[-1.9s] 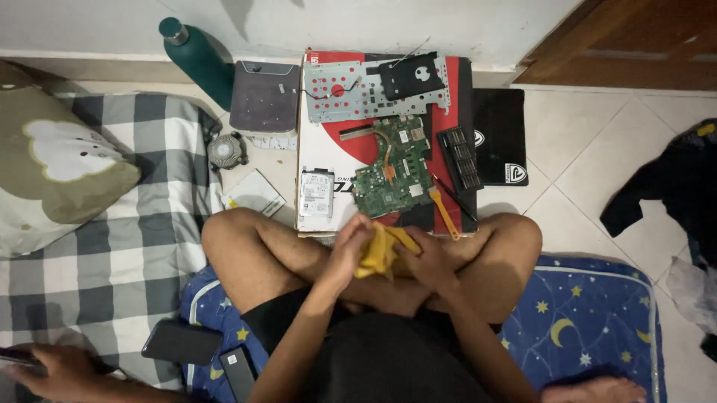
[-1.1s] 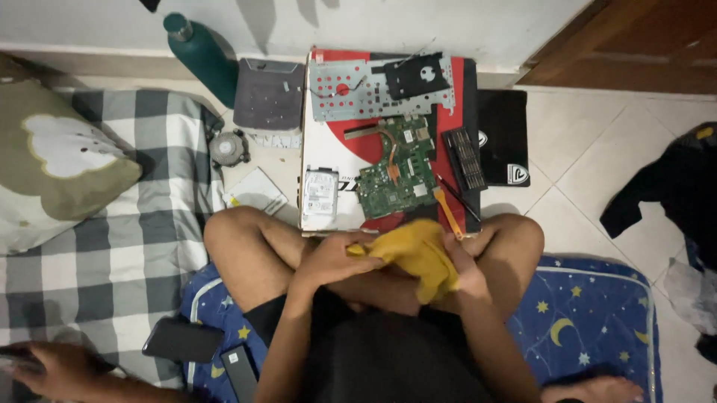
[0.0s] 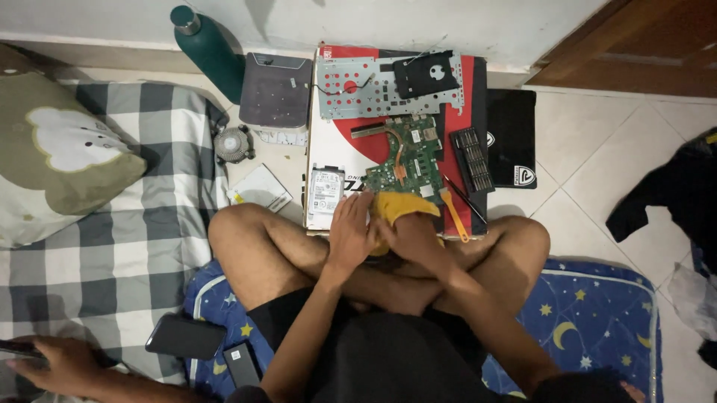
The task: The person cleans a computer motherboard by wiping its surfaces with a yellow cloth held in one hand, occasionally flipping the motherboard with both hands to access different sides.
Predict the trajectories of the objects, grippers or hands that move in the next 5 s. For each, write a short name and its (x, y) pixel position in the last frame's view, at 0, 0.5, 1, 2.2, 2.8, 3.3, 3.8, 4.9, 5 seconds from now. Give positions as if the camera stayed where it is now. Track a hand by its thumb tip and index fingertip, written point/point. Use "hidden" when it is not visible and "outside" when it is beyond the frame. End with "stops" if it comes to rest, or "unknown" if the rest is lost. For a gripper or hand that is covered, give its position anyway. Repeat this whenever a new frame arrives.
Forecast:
yellow cloth: (401, 209) (400, 211) (399, 208) (397, 202) (404, 203) (405, 187) (403, 198) (408, 187) (408, 182)
left hand: (374, 218)/(372, 192) (372, 212)/(373, 195) (373, 210)/(376, 200) (369, 214)/(371, 188) (377, 211)/(375, 193) (386, 216)/(383, 198) (384, 212)/(382, 188) (383, 206)/(383, 189) (382, 205)/(381, 190)
right hand: (384, 222)/(396, 235) (387, 228)/(392, 235) (395, 213)/(404, 214) (373, 222)/(379, 213) (386, 223)/(382, 205) (391, 192)/(392, 178) (388, 213)/(390, 199) (386, 202)/(401, 207) (388, 194)/(399, 181)

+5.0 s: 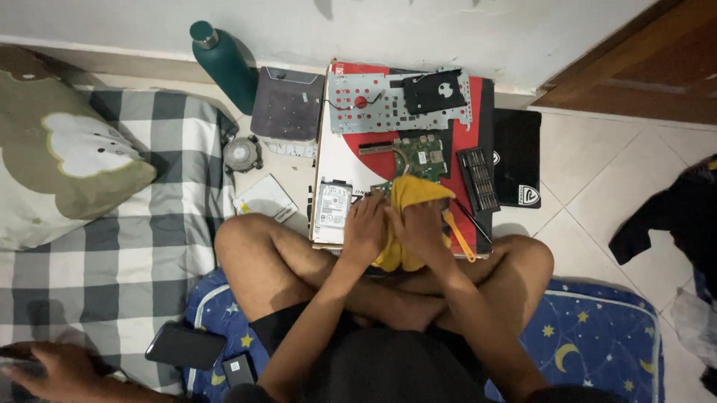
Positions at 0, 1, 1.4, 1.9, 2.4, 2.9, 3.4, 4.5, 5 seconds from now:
right hand: (392, 209)/(404, 198) (391, 201)/(401, 194) (391, 199)/(402, 184) (391, 200)/(399, 183) (381, 199)/(395, 190) (382, 202)/(397, 190) (380, 204)/(395, 192) (382, 224)/(395, 200) (381, 222)/(392, 202)

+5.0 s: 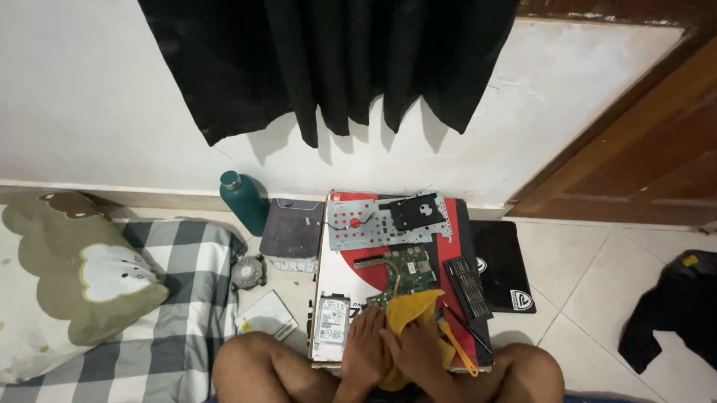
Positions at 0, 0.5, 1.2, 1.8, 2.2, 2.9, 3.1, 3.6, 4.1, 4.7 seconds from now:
yellow cloth: (410, 312) (408, 310) (405, 304) (412, 311) (407, 302) (415, 318) (410, 312) (411, 298) stops
left hand: (387, 335)/(383, 312) (388, 335)/(383, 312) (389, 335)/(385, 314) (389, 337)/(384, 311) (390, 338)/(384, 315) (390, 340)/(388, 313) (394, 345)/(393, 325) (393, 343)/(387, 313) stops
right hand: (384, 335)/(393, 314) (385, 331)/(396, 316) (381, 322)/(390, 305) (386, 336)/(396, 316) (383, 319)/(389, 306) (390, 342)/(401, 323) (381, 322)/(389, 315) (383, 309)/(394, 293) (390, 296)/(395, 287) (389, 304)/(395, 285)

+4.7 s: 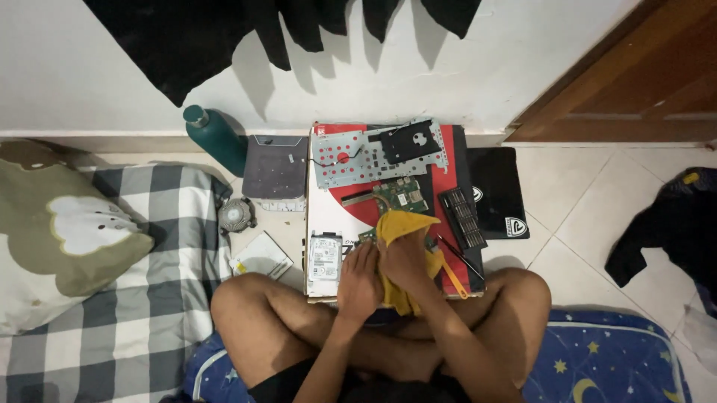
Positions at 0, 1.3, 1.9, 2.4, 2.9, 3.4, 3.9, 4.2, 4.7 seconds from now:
yellow cloth: (401, 231) (432, 268) (422, 270) (418, 272) (408, 271) (398, 247) (396, 264) (387, 284) (390, 285)
green motherboard: (394, 210) (394, 210) (390, 224) (384, 230) (394, 223) (397, 222) (394, 221) (388, 223) (397, 221)
left hand: (375, 270)/(379, 247) (391, 255)/(383, 242) (415, 242)/(413, 238) (400, 228)/(413, 240) (413, 244)/(416, 240) (395, 238)/(402, 229) (412, 254)/(401, 247) (395, 246)/(396, 249) (391, 251)/(397, 245)
right hand: (379, 240)/(384, 221) (484, 247)/(468, 243) (465, 238)/(449, 236) (460, 243)/(446, 245) (399, 291)/(410, 308) (369, 278)/(386, 289) (367, 304)/(388, 309) (414, 282)/(414, 270) (408, 263)/(407, 251)

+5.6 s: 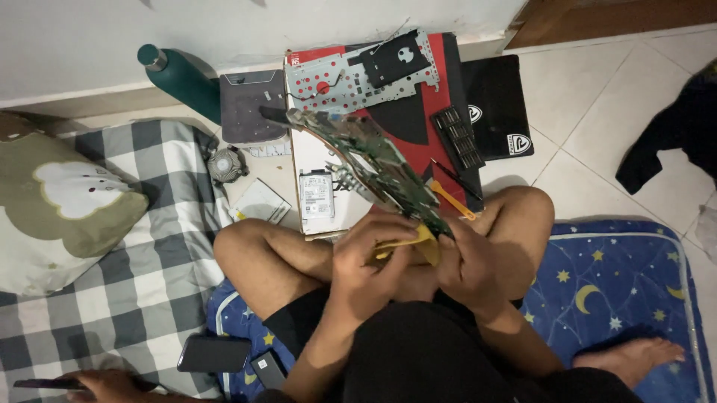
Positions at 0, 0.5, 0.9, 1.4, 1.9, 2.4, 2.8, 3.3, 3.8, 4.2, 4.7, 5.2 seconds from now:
yellow cloth: (412, 243) (391, 252) (370, 254) (379, 239) (379, 203) (379, 198) (376, 191) (375, 194) (378, 194) (377, 199) (387, 201) (388, 199)
green motherboard: (379, 166) (386, 157) (384, 176) (382, 181) (379, 169) (367, 168) stops
left hand: (409, 233)/(417, 235) (379, 236)/(385, 232) (350, 241)/(355, 241) (388, 227)/(391, 217) (365, 192)/(362, 180) (359, 196)/(359, 180) (359, 200)/(356, 176) stops
right hand: (445, 230)/(431, 209) (438, 182)/(427, 171) (422, 186)/(426, 179) (407, 216)/(401, 200) (385, 193)/(381, 178) (371, 179)/(374, 158) (370, 178)/(373, 153) (352, 161)/(360, 136) (366, 190)/(376, 168) (374, 195)/(369, 176) (384, 219)/(386, 191) (374, 210)/(385, 181)

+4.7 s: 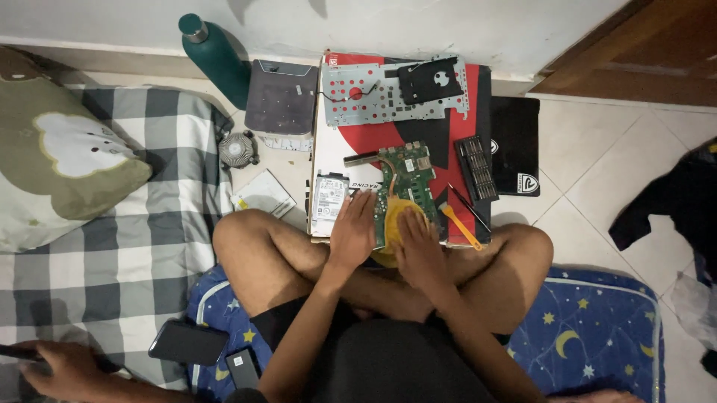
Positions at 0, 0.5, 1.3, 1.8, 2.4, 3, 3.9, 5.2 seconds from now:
yellow cloth: (400, 222) (401, 220) (402, 228) (445, 238) (424, 220) (425, 215) (412, 183) (405, 191)
left hand: (372, 215)/(374, 191) (374, 216)/(375, 192) (372, 215)/(375, 193) (372, 215)/(374, 193) (373, 214)/(376, 192) (374, 214)/(376, 192) (475, 290)/(440, 271) (433, 289)/(438, 281)
right hand: (395, 239)/(401, 212) (387, 229)/(402, 202) (411, 215)/(420, 204) (477, 191)/(474, 195) (418, 218)/(413, 190) (416, 218)/(407, 187) (430, 219)/(421, 196) (407, 196)/(402, 186)

